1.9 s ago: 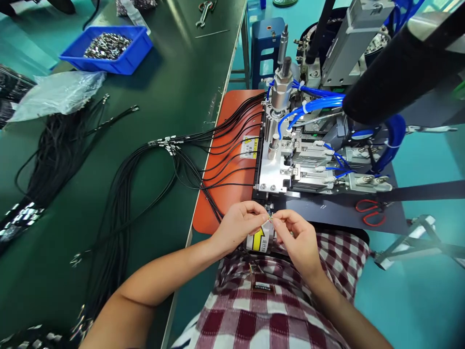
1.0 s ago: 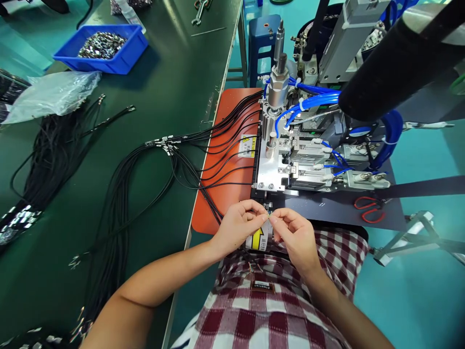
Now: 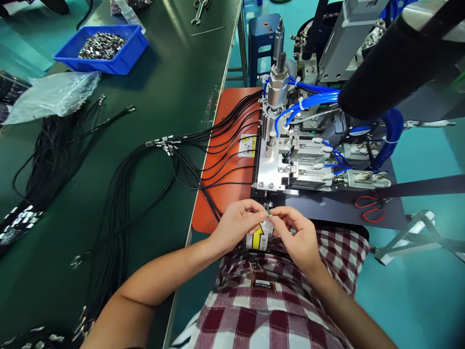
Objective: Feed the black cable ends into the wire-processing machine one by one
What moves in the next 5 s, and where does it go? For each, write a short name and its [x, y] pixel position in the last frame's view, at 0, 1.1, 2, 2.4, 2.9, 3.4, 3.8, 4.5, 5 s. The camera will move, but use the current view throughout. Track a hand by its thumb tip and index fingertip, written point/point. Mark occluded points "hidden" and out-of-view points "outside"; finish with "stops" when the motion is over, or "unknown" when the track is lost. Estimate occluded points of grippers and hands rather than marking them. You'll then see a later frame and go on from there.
black cable: [204, 193] [203, 203] [200, 206] stops
left hand: [270, 212]/[266, 217] [267, 213]/[269, 215] [261, 209]/[268, 203] [262, 210]/[267, 204] [262, 210]/[268, 204] [262, 209]/[268, 204] [261, 208]/[268, 204] [263, 209]/[267, 206] [258, 208]/[263, 208]
right hand: [272, 216]/[270, 215] [276, 212]/[278, 219] [274, 203]/[276, 208] [274, 203]/[276, 208] [276, 204]/[276, 209] [276, 205]/[275, 209] [273, 203]/[276, 208] [275, 204]/[275, 207] [274, 204]/[274, 200]

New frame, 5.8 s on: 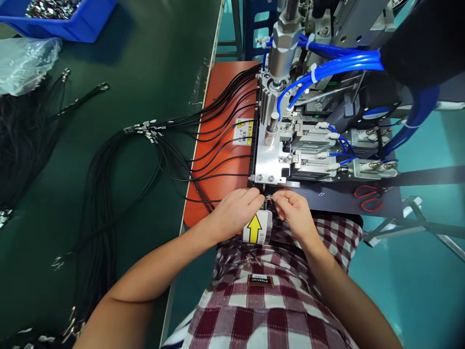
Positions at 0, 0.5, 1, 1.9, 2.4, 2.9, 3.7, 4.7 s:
black cable: [191, 201] [190, 201] [194, 202] [190, 197] [197, 203] [186, 186] stops
black cable: hidden hidden hidden hidden hidden hidden [194, 182] [195, 193]
left hand: [255, 204]/[259, 203] [248, 204]/[260, 199] [255, 203]/[260, 198] [257, 207]/[264, 198] [256, 205]/[269, 199] [234, 215]/[236, 193] [238, 174]/[245, 161] [250, 229]/[255, 227]
right hand: [275, 196]/[273, 201] [275, 203]/[275, 205] [276, 196]/[275, 200] [272, 193]/[274, 201] [273, 193]/[272, 200] [273, 194]/[273, 200] [301, 209]/[294, 213] [285, 224]/[278, 226]

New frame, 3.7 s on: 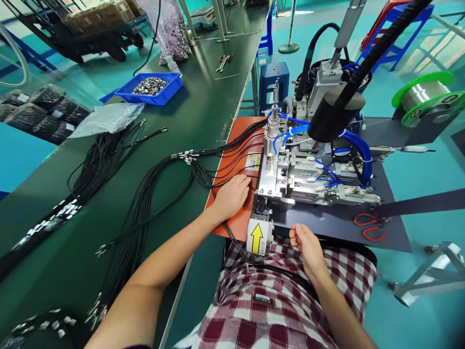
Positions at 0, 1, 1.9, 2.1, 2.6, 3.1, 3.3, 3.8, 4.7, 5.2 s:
left hand: [246, 191]/[252, 182] [252, 231]/[256, 231] [269, 219]/[276, 221] [267, 219]/[274, 220] [271, 219]/[271, 222] [271, 221]/[269, 224] [270, 222]/[269, 225] [270, 223]/[269, 226] [270, 222]/[268, 225] [272, 220]/[269, 221]
right hand: [297, 225]/[293, 230] [279, 229]/[275, 233] [279, 216]/[279, 222] [275, 219]/[275, 222] [270, 224]/[271, 229] [275, 220]/[274, 224] [275, 221]/[274, 225] [273, 223]/[274, 227] [274, 222]/[274, 230] [274, 219]/[275, 230]

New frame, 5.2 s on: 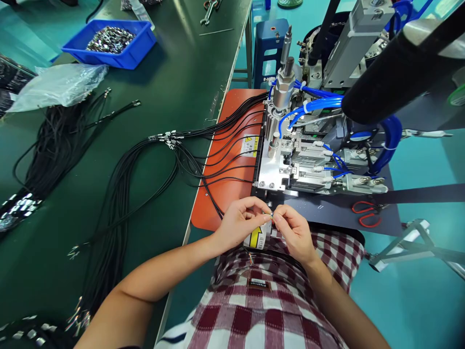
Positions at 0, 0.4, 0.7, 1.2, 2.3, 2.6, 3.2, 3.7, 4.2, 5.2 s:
left hand: [275, 217]/[271, 216] [269, 215]/[269, 214] [260, 207]/[269, 206] stops
right hand: [276, 214]/[277, 226] [277, 213]/[278, 224] [276, 204]/[276, 213] [275, 202]/[274, 209] stops

